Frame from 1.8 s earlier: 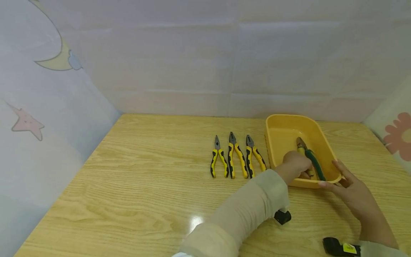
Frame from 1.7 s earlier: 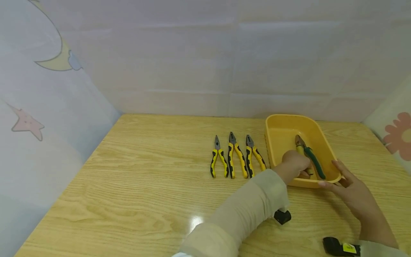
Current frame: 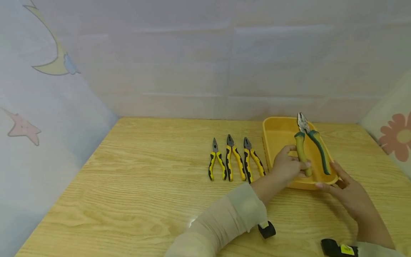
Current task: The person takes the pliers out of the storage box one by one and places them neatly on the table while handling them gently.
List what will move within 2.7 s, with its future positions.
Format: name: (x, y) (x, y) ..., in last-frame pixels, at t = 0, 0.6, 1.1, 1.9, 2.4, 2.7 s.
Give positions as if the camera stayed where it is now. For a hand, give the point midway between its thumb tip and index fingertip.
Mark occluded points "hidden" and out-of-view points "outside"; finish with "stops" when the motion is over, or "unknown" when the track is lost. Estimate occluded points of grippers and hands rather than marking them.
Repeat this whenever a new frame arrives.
green and yellow handled pliers: (308, 140) (306, 141) (302, 144) (282, 148) (264, 149) hidden
left hand: (312, 156) (310, 158) (304, 160) (282, 164) (263, 163) unknown

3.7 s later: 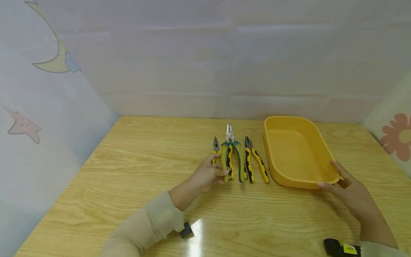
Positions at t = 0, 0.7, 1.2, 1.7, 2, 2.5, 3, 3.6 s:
green and yellow handled pliers: hidden (216, 152) (206, 151) (200, 153) (198, 154) stops

